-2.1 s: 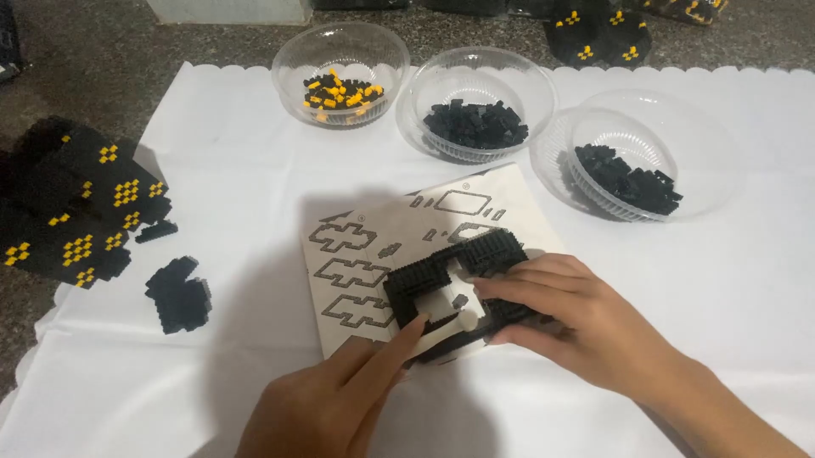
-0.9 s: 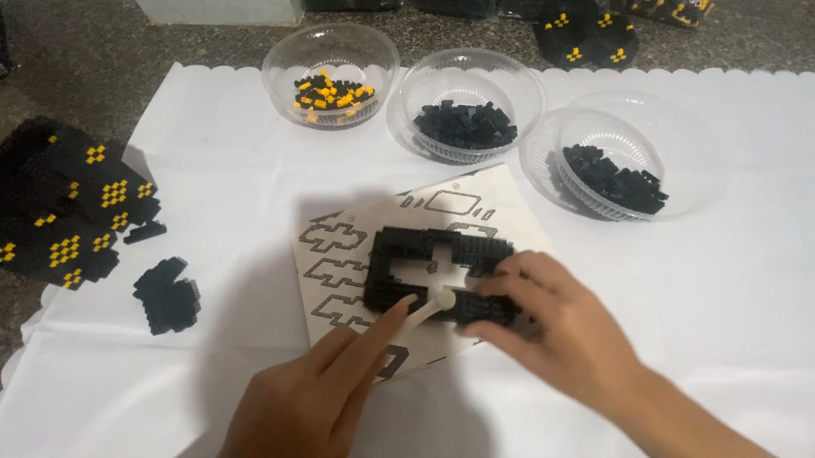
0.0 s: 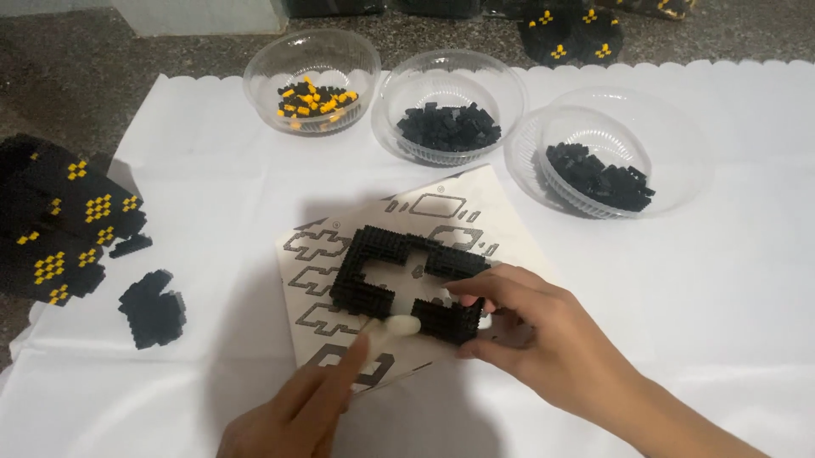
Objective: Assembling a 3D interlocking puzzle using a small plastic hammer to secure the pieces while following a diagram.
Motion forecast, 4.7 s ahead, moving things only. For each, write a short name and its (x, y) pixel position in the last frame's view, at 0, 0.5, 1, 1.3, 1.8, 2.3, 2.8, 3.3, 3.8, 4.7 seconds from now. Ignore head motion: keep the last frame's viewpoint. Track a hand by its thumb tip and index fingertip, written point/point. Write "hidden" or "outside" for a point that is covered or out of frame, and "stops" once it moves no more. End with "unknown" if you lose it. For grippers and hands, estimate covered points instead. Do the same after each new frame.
black interlocking block frame: (410, 285) (407, 285) (410, 284) (427, 280) (419, 270) stops
small white plastic hammer: (388, 332) (435, 309) (430, 312) (409, 306) (414, 309) (415, 325) (381, 323) (456, 254) (454, 269) (437, 227)
left hand: (324, 397)/(362, 345) (369, 386)/(411, 315) (358, 376)/(403, 311) (357, 366)/(379, 312) (346, 370)/(384, 312) (337, 385)/(385, 324) (313, 386)/(351, 327) (388, 319)/(432, 253) (391, 322)/(433, 264) (382, 263)/(425, 214)
right hand: (466, 351)/(450, 298) (456, 355)/(450, 276) (459, 357)/(481, 228) (437, 369)/(472, 235) (457, 347)/(457, 276) (457, 346)/(456, 273) (454, 352)/(472, 236) (456, 351)/(474, 235) (452, 353)/(475, 233) (454, 351)/(487, 223)

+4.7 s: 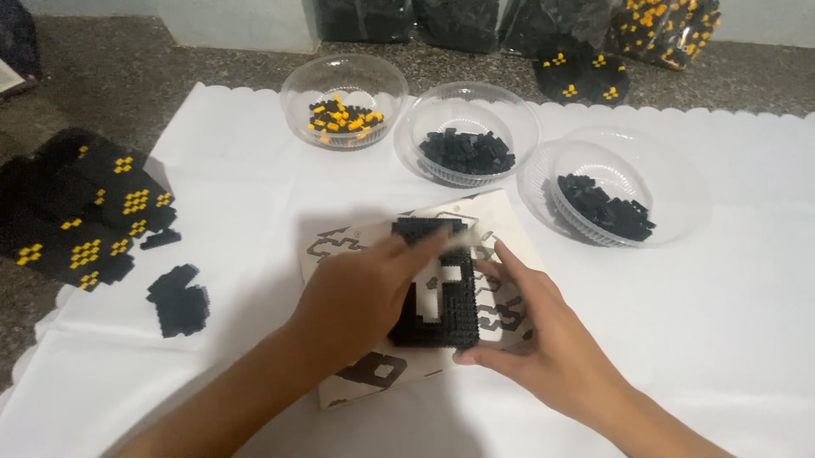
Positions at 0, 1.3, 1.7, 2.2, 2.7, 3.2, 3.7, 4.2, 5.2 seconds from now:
black interlocking block frame: (434, 282) (432, 283) (428, 272) (453, 257) (461, 296) (470, 305) stops
small white plastic hammer: (456, 242) (435, 246) (338, 160) (313, 145) (323, 150) (332, 156) (450, 284) (458, 307) (453, 265)
left hand: (402, 272)/(445, 229) (373, 290)/(418, 236) (316, 193)/(332, 158) (293, 191)/(304, 153) (299, 200)/(314, 157) (306, 204)/(324, 165) (402, 297)/(425, 281) (413, 319)/(440, 299) (413, 288)/(433, 257)
right hand: (464, 360)/(501, 241) (461, 361)/(482, 252) (471, 328)/(460, 297) (494, 325)/(492, 293) (537, 250)/(487, 278) (544, 246)/(501, 260) (515, 288)/(504, 252) (511, 290)/(497, 257) (513, 294)/(514, 248)

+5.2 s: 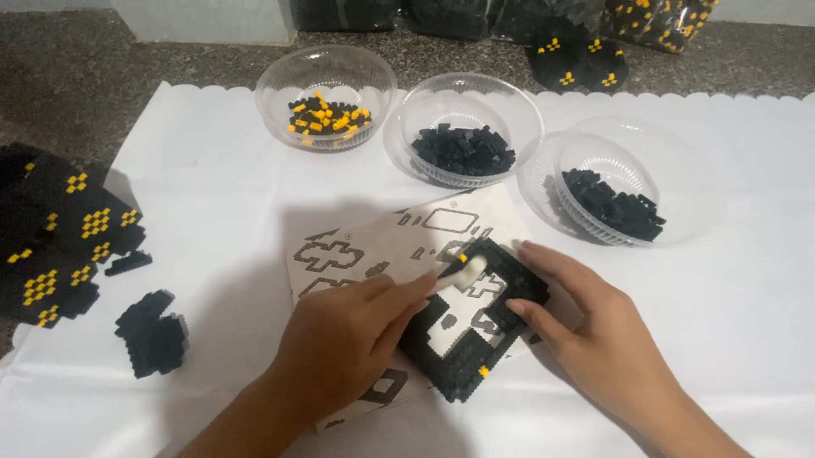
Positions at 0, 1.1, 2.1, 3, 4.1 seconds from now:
black interlocking block frame: (472, 318) (483, 286) (486, 294) (484, 307) (476, 294)
small white plastic hammer: (456, 279) (399, 240) (398, 245) hidden (396, 241)
left hand: (413, 306)/(434, 271) (423, 314)/(436, 279) (428, 330)/(437, 303) (394, 299)/(414, 290) (416, 312)/(433, 265)
right hand: (520, 304)/(519, 253) (546, 286)/(519, 277) (552, 287)/(520, 281) (559, 302)/(518, 248) (535, 300)/(497, 295)

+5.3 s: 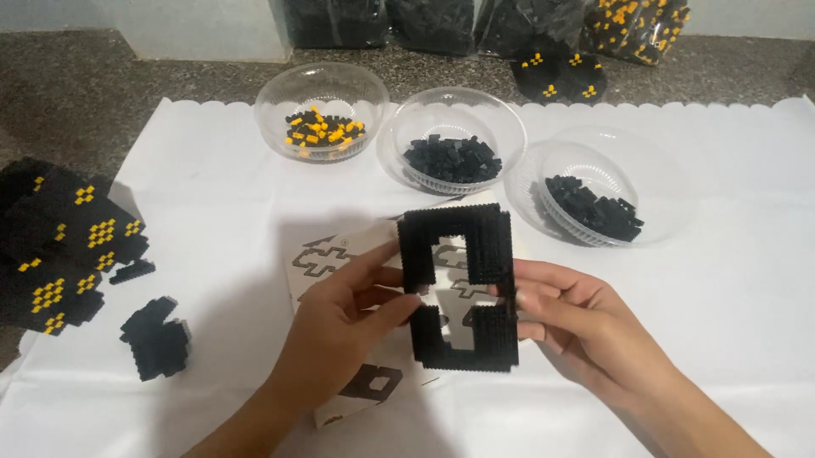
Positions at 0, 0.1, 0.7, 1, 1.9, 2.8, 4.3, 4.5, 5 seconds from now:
black interlocking block frame: (458, 288) (467, 306) (491, 262) (447, 278) (451, 281) (448, 283) (451, 280) (452, 279) (421, 326)
small white plastic hammer: hidden hidden (381, 235) (384, 253) (450, 312) (405, 265) (460, 311) (443, 299) (349, 309)
left hand: (409, 303)/(403, 240) (410, 296)/(400, 234) (348, 265)/(353, 245) (352, 294)/(364, 258) (375, 385)/(414, 318) (370, 313)/(392, 327) (415, 354)/(421, 326) (402, 347)/(404, 332) (398, 356)/(384, 338)
right hand: (522, 298)/(490, 268) (523, 311)/(483, 268) (501, 304)/(512, 284) (501, 325)/(523, 253) (491, 327)/(483, 275) (487, 342)/(505, 234) (477, 363)/(505, 247) (479, 361)/(503, 249) (469, 404)/(458, 337)

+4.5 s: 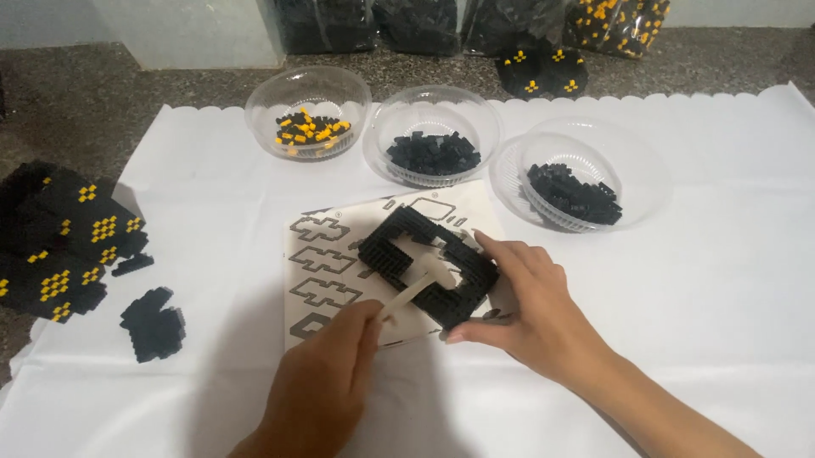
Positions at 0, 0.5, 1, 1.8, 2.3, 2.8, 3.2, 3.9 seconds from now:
black interlocking block frame: (428, 267) (392, 308) (417, 288) (428, 287) (443, 308) (446, 312) (447, 311) (446, 321)
small white plastic hammer: (418, 285) (327, 294) (323, 262) (318, 257) (345, 263) (343, 266) (326, 260) (333, 256)
left hand: (377, 329)/(381, 317) (369, 336)/(362, 322) (380, 317)/(340, 328) (380, 324)/(335, 331) (397, 336)/(344, 340) (398, 343)/(348, 342) (393, 332)/(368, 328) (393, 326)/(351, 330)
right hand: (453, 344)/(476, 237) (434, 378)/(421, 316) (478, 294)/(448, 282) (488, 295)/(457, 285) (493, 284)/(455, 303) (499, 291)/(458, 282) (504, 296)/(462, 271) (506, 302)/(462, 278)

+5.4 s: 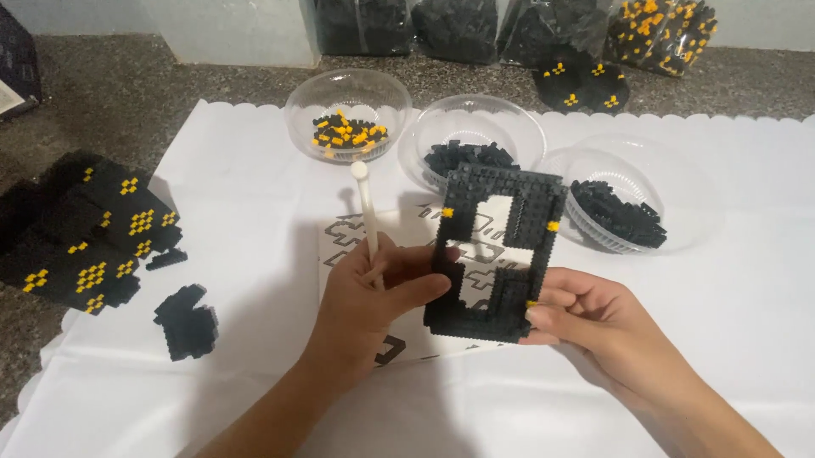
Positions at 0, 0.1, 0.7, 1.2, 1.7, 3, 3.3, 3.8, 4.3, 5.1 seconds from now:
black interlocking block frame: (494, 253) (498, 252) (501, 246) (514, 337) (500, 342) stops
small white plastic hammer: (365, 206) (366, 206) (360, 208) (474, 310) (461, 264) (423, 301) (440, 357) (451, 371) (450, 372) (505, 393)
left hand: (442, 285)/(383, 281) (444, 289)/(382, 282) (446, 288)/(377, 280) (449, 332)/(421, 327) (426, 279)/(405, 305) (399, 340)/(376, 354) (404, 401)/(385, 416) (415, 421)/(391, 427) (411, 411)/(397, 426) (462, 423)/(431, 437)
right hand: (533, 314)/(511, 289) (531, 313)/(502, 290) (538, 296)/(493, 291) (521, 304)/(500, 251) (517, 306)/(493, 260) stops

